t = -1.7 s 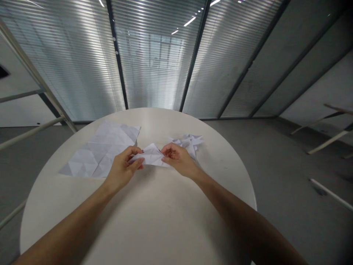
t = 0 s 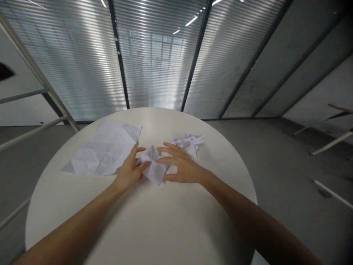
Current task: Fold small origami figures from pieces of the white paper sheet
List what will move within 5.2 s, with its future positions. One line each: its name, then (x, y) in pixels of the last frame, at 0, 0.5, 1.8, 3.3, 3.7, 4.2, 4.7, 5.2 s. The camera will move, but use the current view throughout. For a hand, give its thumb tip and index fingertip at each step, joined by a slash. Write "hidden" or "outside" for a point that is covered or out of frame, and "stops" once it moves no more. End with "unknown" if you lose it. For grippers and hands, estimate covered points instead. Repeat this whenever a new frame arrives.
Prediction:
white origami paper: (154, 165) (154, 171) (158, 174) (159, 158) (154, 164) (160, 166) (159, 169) (162, 166)
left hand: (150, 160)/(145, 151) (149, 166)/(147, 160) (151, 183)/(155, 170) (150, 168)/(152, 160) (138, 160)/(141, 152) (148, 177)/(154, 174) (151, 183)/(147, 174) (141, 157)/(137, 150)
right hand: (164, 180)/(156, 162) (158, 172)/(158, 173) (166, 186)/(160, 167) (159, 159)/(158, 157) (167, 162)/(164, 159) (170, 177)/(165, 169) (175, 175)/(175, 173) (178, 151)/(179, 150)

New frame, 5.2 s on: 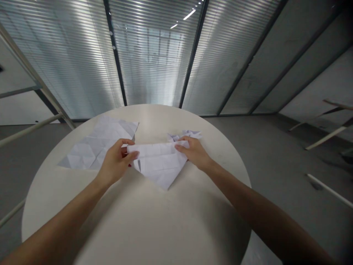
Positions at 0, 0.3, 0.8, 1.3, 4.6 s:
white origami paper: (160, 162) (160, 171) (157, 171) (159, 172) (90, 145)
left hand: (139, 153)/(134, 146) (151, 176)/(151, 171) (149, 178)/(151, 169) (145, 165)/(148, 163) unknown
right hand: (176, 146)/(177, 146) (172, 154)/(171, 150) (175, 168)/(174, 165) (178, 158)/(179, 158) (185, 139)/(180, 135)

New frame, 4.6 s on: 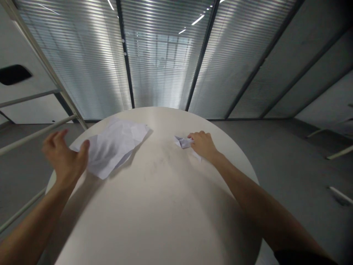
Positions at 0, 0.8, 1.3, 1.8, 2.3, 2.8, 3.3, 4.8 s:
white origami paper: (184, 142) (167, 161) (164, 160) (166, 157) (169, 158) (165, 152) (163, 154) (162, 157)
right hand: (194, 142)/(189, 139) (176, 160)/(171, 156) (169, 162)/(169, 159) (166, 163)/(161, 149) (169, 161)/(166, 151) (169, 158)/(169, 151) (172, 152)/(171, 153) (171, 154)/(169, 149)

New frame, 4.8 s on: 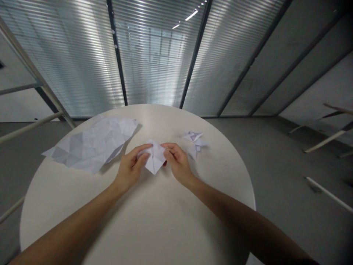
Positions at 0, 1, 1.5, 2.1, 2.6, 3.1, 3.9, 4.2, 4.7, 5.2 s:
white origami paper: (154, 157) (160, 156) (154, 150) (155, 150) (154, 151) (152, 153) (159, 162) (158, 164) (155, 161) (158, 173)
left hand: (148, 153)/(149, 146) (149, 160)/(150, 158) (143, 155)/(149, 152) (147, 156)/(147, 146) (149, 156)/(147, 156) (140, 149)/(137, 151) (155, 160)/(153, 162) (147, 157)/(154, 150) (148, 153)/(146, 141) (150, 163)/(153, 159)
right hand: (164, 153)/(162, 148) (157, 159)/(164, 143) (166, 155)/(160, 151) (163, 154)/(167, 146) (160, 158)/(160, 149) (157, 164)/(155, 160) (158, 162)/(165, 142) (163, 152)/(166, 154) (168, 165)/(159, 146) (165, 169)/(159, 167)

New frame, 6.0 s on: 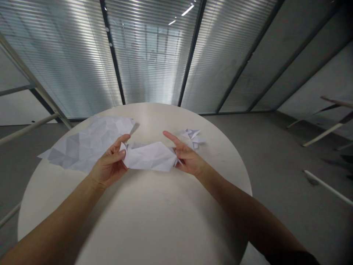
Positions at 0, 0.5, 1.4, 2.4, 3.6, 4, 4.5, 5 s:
white origami paper: (151, 158) (151, 142) (155, 152) (155, 155) (156, 163) (156, 165) (157, 166) (158, 155)
left hand: (129, 153)/(129, 138) (134, 147)/(131, 146) (137, 159)/(148, 154) (142, 165)/(143, 165) (140, 162)/(150, 161) (142, 162)/(147, 160) (139, 161)/(148, 159) (142, 165)/(141, 164)
right hand: (175, 153)/(164, 137) (168, 152)/(167, 145) (164, 161)/(167, 152) (172, 159)/(168, 160) (164, 167)/(161, 162) (170, 161)/(162, 156) (167, 164)/(164, 159) (178, 153)/(180, 149)

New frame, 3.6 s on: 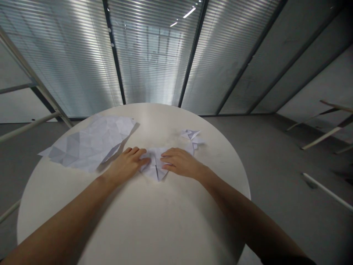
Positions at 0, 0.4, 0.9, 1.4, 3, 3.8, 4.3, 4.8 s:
white origami paper: (156, 163) (156, 165) (157, 167) (158, 155) (160, 145) (160, 164) (140, 158) (92, 143)
left hand: (140, 162)/(150, 161) (142, 162)/(146, 160) (139, 161)/(148, 159) (142, 165)/(141, 164) (126, 144)/(125, 151) unknown
right hand: (164, 167)/(161, 163) (169, 162)/(161, 157) (166, 164)/(163, 159) (178, 153)/(179, 149) (204, 125)/(199, 126) (188, 134)/(189, 138) (187, 134)/(186, 140) (199, 128)/(199, 133)

